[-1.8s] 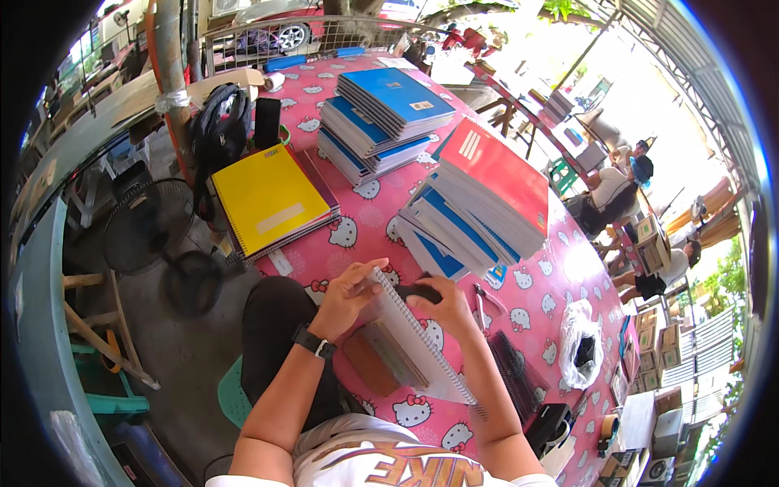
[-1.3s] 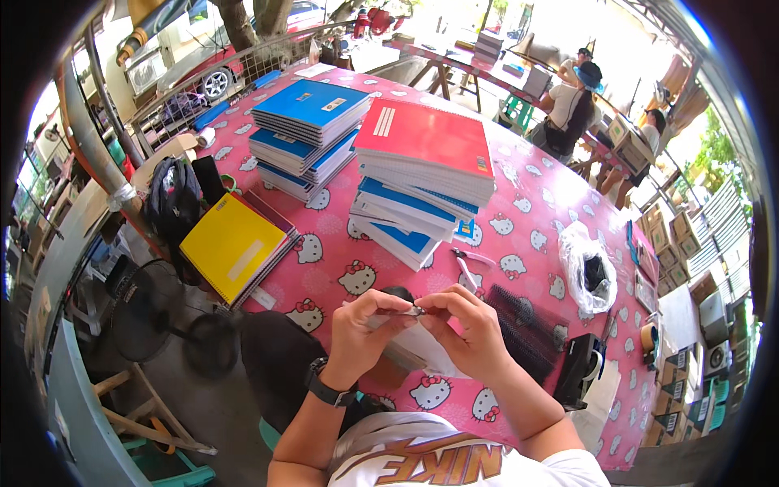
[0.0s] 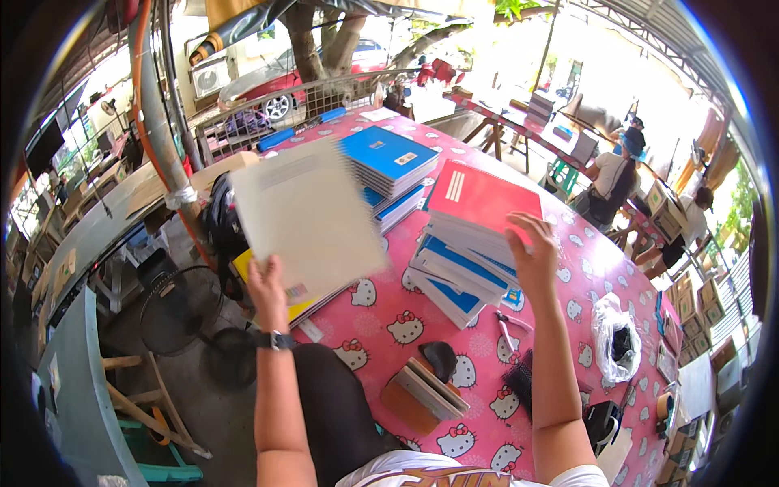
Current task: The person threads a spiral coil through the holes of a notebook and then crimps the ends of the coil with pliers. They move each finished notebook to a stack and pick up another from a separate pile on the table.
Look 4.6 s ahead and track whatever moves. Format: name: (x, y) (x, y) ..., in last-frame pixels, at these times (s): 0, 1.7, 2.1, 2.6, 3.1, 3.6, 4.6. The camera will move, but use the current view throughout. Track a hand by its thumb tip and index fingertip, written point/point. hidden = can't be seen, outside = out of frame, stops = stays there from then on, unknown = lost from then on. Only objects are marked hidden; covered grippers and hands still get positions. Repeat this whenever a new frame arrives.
cream notebook: (309, 220) (285, 267) stops
red notebook: (487, 201) (462, 397) (454, 387) (401, 380) (418, 376) (417, 366) (409, 366)
black spiral coil: hidden hidden hidden hidden hidden (513, 423) (505, 436)
left hand: (273, 259)/(269, 255) (422, 365)/(427, 348) (415, 355)/(418, 345) (366, 318)/(368, 300) (487, 436)/(486, 390) (482, 420)/(489, 407) (489, 427)/(494, 413)
right hand: (506, 232)/(514, 211) (490, 429)/(494, 417) (470, 426)/(475, 419) (499, 406)/(505, 395) (547, 386)/(547, 376) (505, 428)/(506, 414) (443, 379)/(420, 353)

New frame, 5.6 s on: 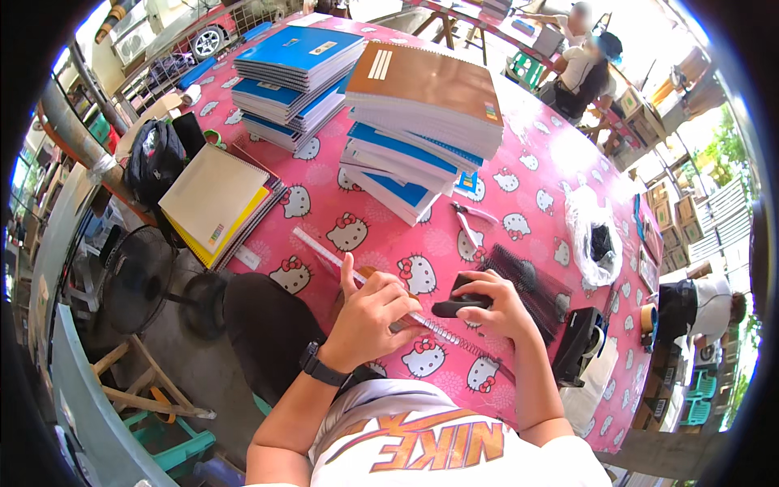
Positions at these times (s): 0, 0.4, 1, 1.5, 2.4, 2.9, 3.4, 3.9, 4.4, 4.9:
red notebook: (353, 278) (356, 282) (381, 294) (372, 280) (374, 289) (414, 308) (395, 301) (395, 296) (203, 178) (208, 196)
black rubber pad tool: (463, 300) (441, 297) (442, 286) (426, 278) (404, 256) (443, 283) stops
black spiral coil: (460, 343) (442, 333) (441, 321) (423, 305) (411, 306) (436, 315) (413, 281) (402, 272) (174, 137) hidden
left hand: (419, 332)/(418, 315) (406, 322)/(402, 286) (390, 297)/(344, 234) (327, 246)/(314, 218) (334, 258)/(325, 228) (377, 269)/(378, 239) (409, 292)/(407, 275) (405, 277)/(404, 260) (191, 237)/(182, 234) (215, 245)/(191, 240)
right hand: (467, 333)/(452, 305) (459, 320)/(441, 297) (430, 305)/(425, 279) (425, 282)/(409, 263) (393, 266)/(380, 247) (403, 276)/(408, 225) (408, 295)/(423, 273) (404, 284)/(416, 267) (466, 223)/(469, 203) (405, 114)/(408, 98)

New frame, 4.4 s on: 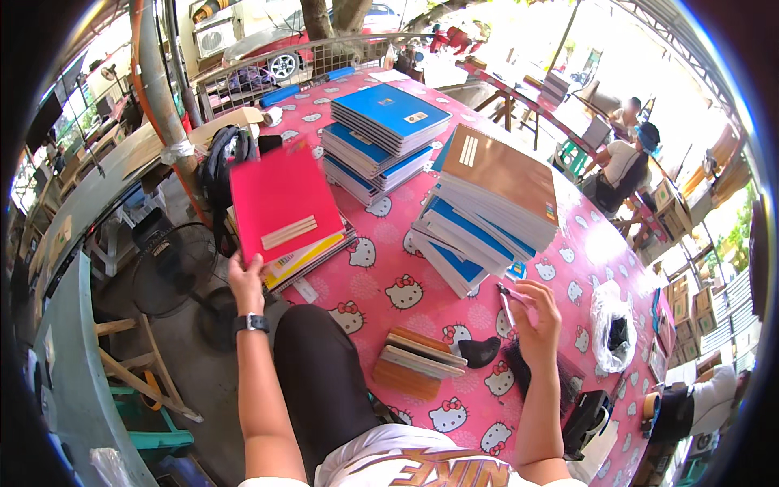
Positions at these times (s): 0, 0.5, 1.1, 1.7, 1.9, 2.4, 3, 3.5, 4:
red notebook: (285, 202) (288, 221) stops
brown notebook: (502, 172) (502, 172) (507, 171) (513, 175) (510, 174) (511, 130) (464, 346) (468, 362) (439, 339)
left hand: (261, 252)/(251, 246) (286, 268)/(262, 256) (339, 283)/(322, 264) (347, 287)/(335, 267) (345, 287)/(333, 268) (359, 281)/(357, 256) (409, 349)/(413, 318) (411, 354)/(419, 340) (385, 310)/(389, 278)
right hand: (521, 303)/(527, 287) (485, 200)/(490, 186) (485, 190)/(488, 180) (452, 183)/(442, 175) (451, 181)/(444, 172) (536, 165)/(535, 152) (504, 361)/(535, 326) (494, 379)/(495, 369) (459, 384)/(457, 373)

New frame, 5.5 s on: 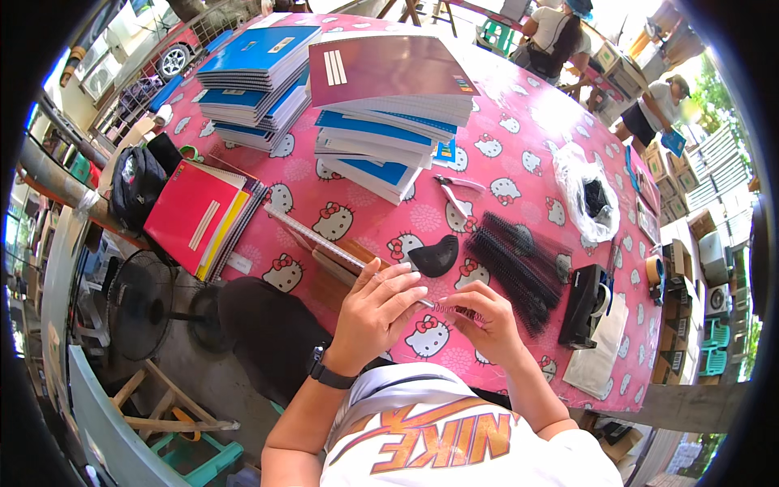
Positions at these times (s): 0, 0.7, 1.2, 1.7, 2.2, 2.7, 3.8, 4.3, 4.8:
brown notebook: (338, 253) (334, 255) (332, 254) (330, 253) (324, 254) (315, 255) (342, 259) (342, 260) (351, 261)
black rubber pad tool: (435, 257) (431, 255) (431, 261) (431, 272) (448, 275) (437, 275) (391, 226) (374, 215) (339, 216)
black spiral coil: (460, 312) (458, 336) (454, 324) (453, 321) (432, 315) (436, 310) (400, 265) (397, 260) (391, 262)
left hand: (415, 306)/(424, 292) (433, 315)/(428, 307) (429, 320)/(425, 308) (426, 317)/(422, 308) (391, 298)/(384, 277) (386, 285)/(372, 242) (311, 223)/(288, 188) (304, 223)/(286, 194) (305, 227)/(296, 199)
right hand: (453, 313)/(443, 299) (428, 266)/(454, 234) (436, 285)/(444, 245) (431, 302)/(427, 263) (453, 296)/(441, 269) (444, 279)/(422, 260) (398, 237)/(394, 218) (373, 218)/(365, 212) (363, 201)/(343, 206)

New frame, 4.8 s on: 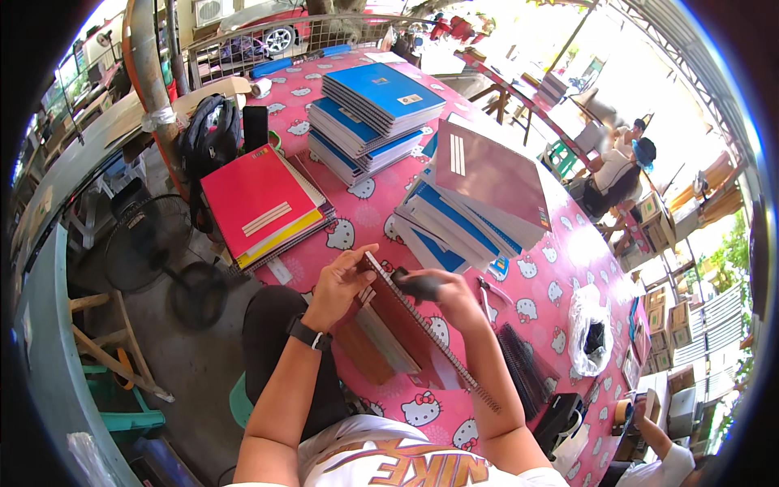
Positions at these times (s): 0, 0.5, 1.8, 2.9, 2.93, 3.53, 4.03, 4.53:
brown notebook: (411, 325) (420, 338) (432, 345) (256, 195) stops
maroon notebook cover: (491, 173) (491, 173) (491, 173) (497, 167) (495, 165) (499, 164) (508, 167) (501, 171)
orange notebook: hidden hidden hidden hidden hidden (441, 168) (466, 200) (430, 239)
black rubber pad tool: (419, 285) (425, 305) stops
black spiral coil: (435, 337) (439, 344) (450, 334) hidden hidden hidden hidden hidden
left hand: (369, 274)/(372, 247) (392, 287)/(404, 265) (441, 338)/(427, 314) (321, 210)/(317, 196) (338, 207)/(336, 195) (431, 170)/(428, 168) (435, 213)/(440, 209) (357, 268)/(362, 243)
right hand: (443, 281)/(415, 274) (430, 309)/(443, 278) (476, 342)/(483, 331) (454, 178)/(464, 170) (452, 180)/(463, 169) (457, 172)/(465, 166) (491, 163)/(488, 161) (468, 182)/(470, 182)

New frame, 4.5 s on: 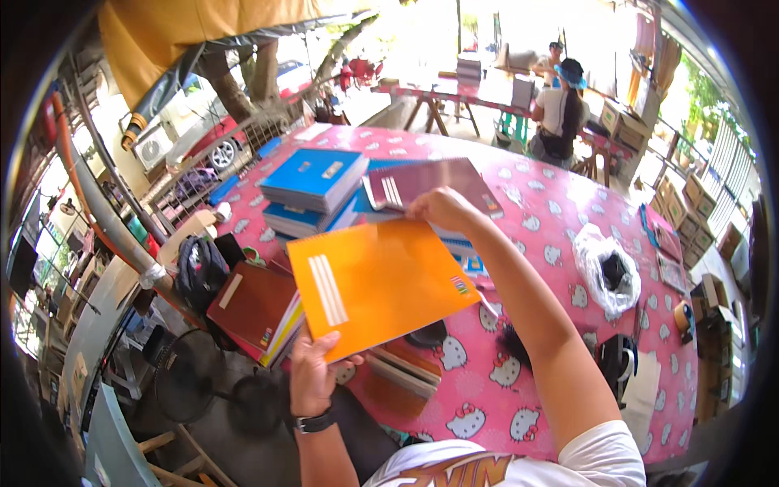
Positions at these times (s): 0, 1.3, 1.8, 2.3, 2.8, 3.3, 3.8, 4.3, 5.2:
orange notebook: (380, 284) (440, 332) (441, 353) (400, 369) (394, 357) (389, 351) (387, 361) (389, 351) (383, 351)
black rubber pad tool: (427, 335) (427, 335) (427, 335) (427, 335) (427, 335) (427, 335) (427, 335) (428, 337) (479, 381)
black spiral coil: hidden hidden hidden hidden (527, 341) (491, 391) (482, 402) (495, 410) (483, 400)
left hand: (331, 332)/(330, 311) (369, 346)/(373, 327) (370, 351)/(375, 329) (333, 324)/(323, 307) (471, 400)/(456, 366) (459, 393)/(462, 381) (464, 404)/(465, 392) (472, 400)/(466, 393) (445, 389)/(435, 367)
right hand: (407, 214)/(411, 212) (464, 393)/(463, 387) (460, 402)/(461, 393) (498, 364)/(500, 353) (511, 352)/(511, 346) (478, 396)/(473, 384) (481, 387)/(465, 371) (423, 352)/(433, 325) (490, 389)/(468, 375)

